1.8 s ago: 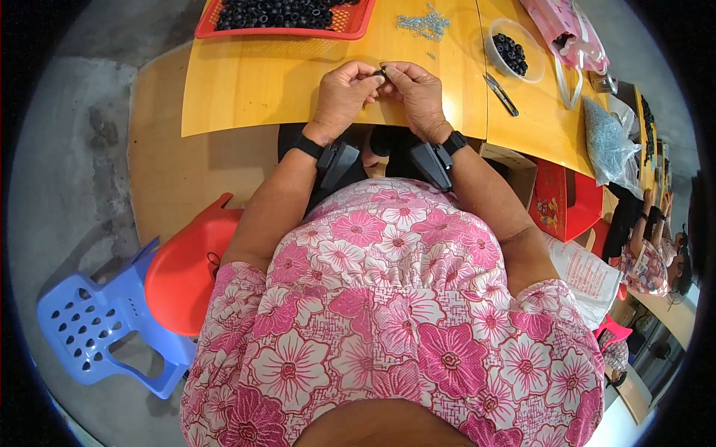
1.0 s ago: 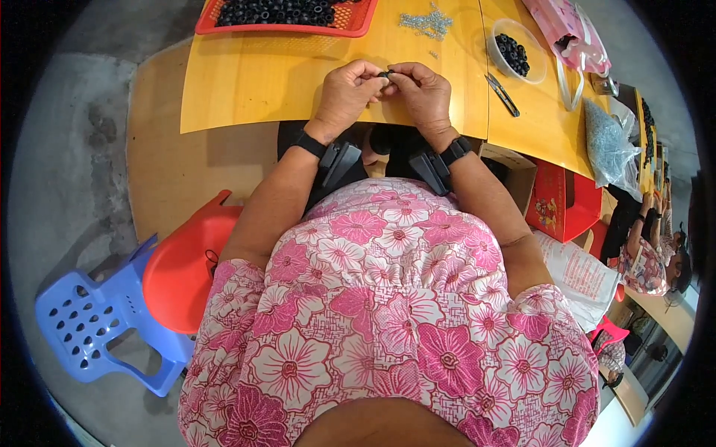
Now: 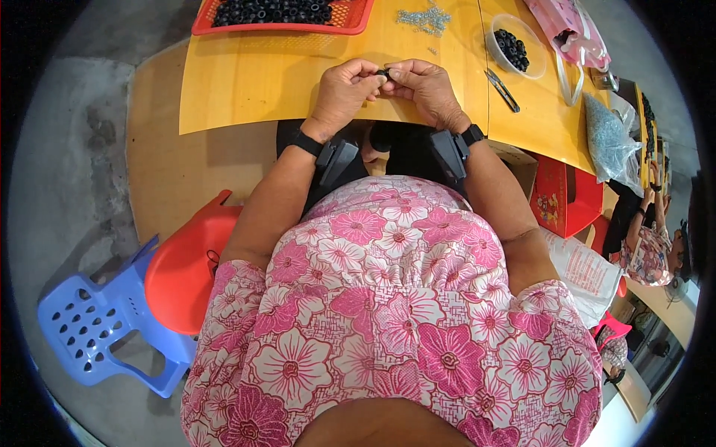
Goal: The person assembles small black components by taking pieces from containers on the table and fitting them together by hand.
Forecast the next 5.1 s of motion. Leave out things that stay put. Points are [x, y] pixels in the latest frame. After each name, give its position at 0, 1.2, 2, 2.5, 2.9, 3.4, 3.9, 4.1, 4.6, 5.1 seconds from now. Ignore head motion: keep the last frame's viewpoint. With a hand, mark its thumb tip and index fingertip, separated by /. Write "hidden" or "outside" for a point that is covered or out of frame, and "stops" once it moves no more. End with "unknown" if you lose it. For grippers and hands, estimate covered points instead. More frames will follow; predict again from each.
left hand: [382, 79]/[381, 75] [382, 78]/[378, 69] [379, 75]/[385, 69] [388, 86]/[388, 71] [391, 92]/[389, 71] [380, 78]/[390, 70] [376, 76]/[389, 68] [376, 75]/[390, 67] [386, 78]/[388, 67] [383, 76]/[382, 71]
right hand: [395, 70]/[388, 70] [397, 68]/[385, 78] [396, 66]/[383, 76] [386, 84]/[379, 79] [389, 88]/[381, 80] [386, 90]/[382, 78] [382, 91]/[381, 75] [383, 88]/[380, 74] [398, 68]/[393, 82] [403, 64]/[387, 65]

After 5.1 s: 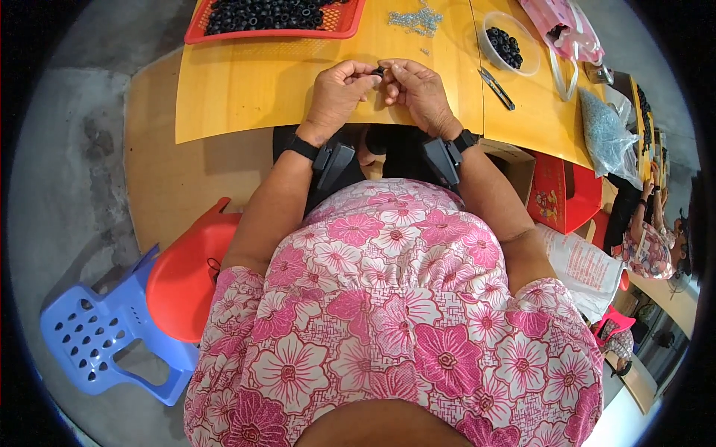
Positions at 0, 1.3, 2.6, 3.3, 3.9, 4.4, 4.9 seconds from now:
right hand: [397, 66]/[380, 67] [388, 76]/[381, 73] [388, 70]/[379, 72] [391, 72]/[376, 83] [380, 79]/[371, 83] stops

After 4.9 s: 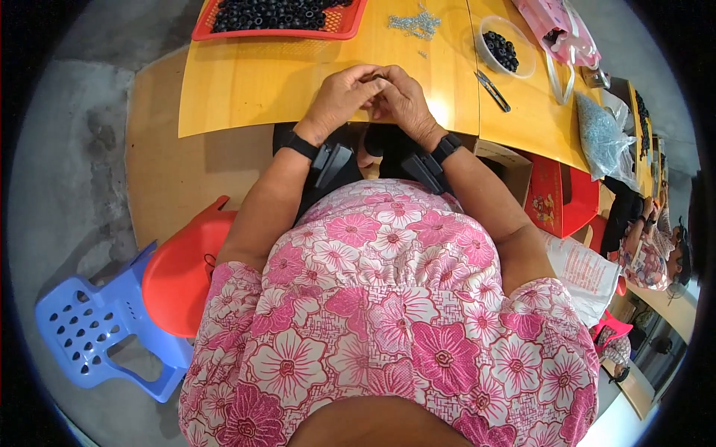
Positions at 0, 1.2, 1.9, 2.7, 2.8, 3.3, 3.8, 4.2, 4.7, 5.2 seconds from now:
black plastic ring: hidden hidden hidden hidden hidden [364, 51] [358, 68] [356, 66] [344, 68] [343, 67]
left hand: [378, 82]/[380, 70] [360, 80]/[370, 70] [360, 86]/[367, 75] [357, 85]/[364, 74] [356, 83]/[363, 73] [349, 68]/[358, 67] [350, 72]/[360, 73] [347, 69]/[355, 69] [338, 69]/[344, 70] [336, 69]/[342, 68]
right hand: [377, 82]/[370, 80] [489, 39]/[491, 40] [344, 5]/[339, 3] [333, 22]/[327, 18] [329, 17]/[323, 12] [367, 58]/[360, 50] [359, 74]/[357, 66] [362, 76]/[361, 65] [429, 67]/[433, 62] [427, 66]/[429, 65]

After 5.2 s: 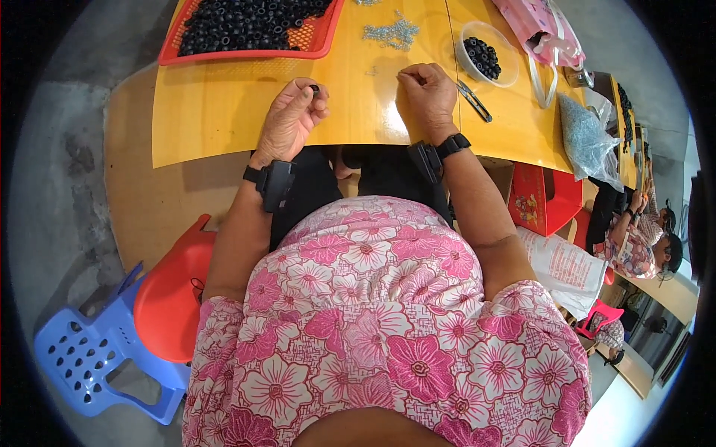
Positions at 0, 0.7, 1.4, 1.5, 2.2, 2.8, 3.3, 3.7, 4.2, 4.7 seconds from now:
black plastic ring: [314, 88] [318, 83] [324, 86] [332, 87] [331, 90] [317, 86] [340, 97] [333, 94] [268, 96] [267, 89]
left hand: [307, 91]/[314, 89] [309, 83]/[319, 79] [313, 89]/[319, 86] [325, 91]/[331, 87] [324, 95]/[330, 91] [311, 88]/[317, 83] [343, 100]/[342, 98] [331, 98]/[333, 94] [269, 98]/[268, 95] [272, 92]/[262, 90]
right hand: [404, 78]/[406, 76] [372, 104]/[371, 98] [385, 108]/[377, 97] [389, 105]/[382, 96] [373, 101]/[381, 93] [376, 98]/[382, 90] [375, 95]/[380, 87] [377, 92]/[379, 87] [340, 88]/[340, 86] [345, 94]/[343, 91]

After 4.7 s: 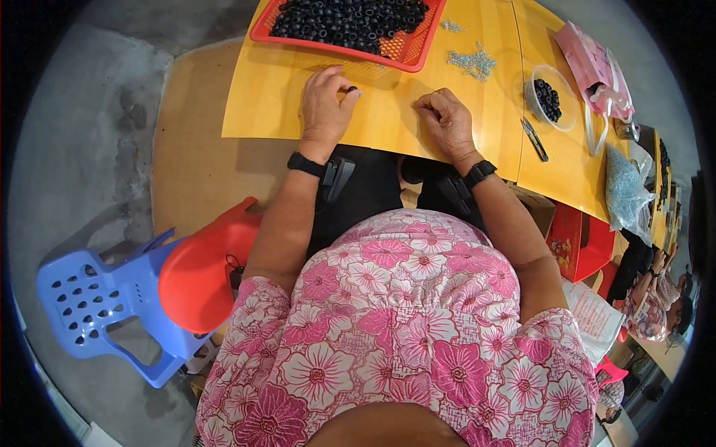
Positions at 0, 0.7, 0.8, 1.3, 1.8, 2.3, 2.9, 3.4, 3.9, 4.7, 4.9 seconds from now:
black plastic ring: [351, 89] [373, 88] [375, 87] [386, 93] [400, 100] [401, 102] [411, 100] [410, 99] [398, 88] [415, 112] [410, 111]
left hand: [356, 94]/[346, 89] [381, 93]/[377, 89] [378, 91]/[375, 85] [389, 100]/[386, 93] [400, 107]/[399, 98] [401, 109]/[401, 101] [412, 108]/[409, 101] [411, 105]/[408, 99] [398, 95]/[399, 89] [412, 118]/[416, 113] [409, 118]/[412, 113]
right hand: [423, 110]/[422, 108] [418, 107]/[417, 101] [416, 107]/[414, 98] [414, 109]/[415, 103] [413, 115]/[417, 106] [415, 111]/[416, 102] [419, 92]/[410, 90] [422, 95]/[414, 89] [413, 103]/[404, 84] [430, 97]/[423, 84] [439, 37]/[433, 30]

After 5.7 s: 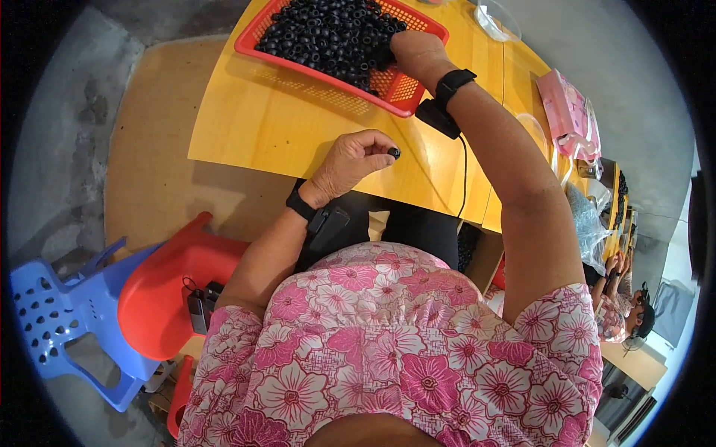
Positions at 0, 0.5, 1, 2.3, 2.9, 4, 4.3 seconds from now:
black plastic ring: [394, 153] [394, 150] [394, 148] [410, 150] stops
left hand: [391, 161]/[394, 154] [392, 159]/[394, 150] [392, 158]/[395, 148] [409, 157]/[411, 148] stops
right hand: [403, 55]/[401, 52] [399, 59]/[395, 57] [395, 62]/[396, 57] [430, 151]/[421, 141] [430, 151]/[423, 142] [430, 157]/[428, 145] [429, 159]/[428, 147]

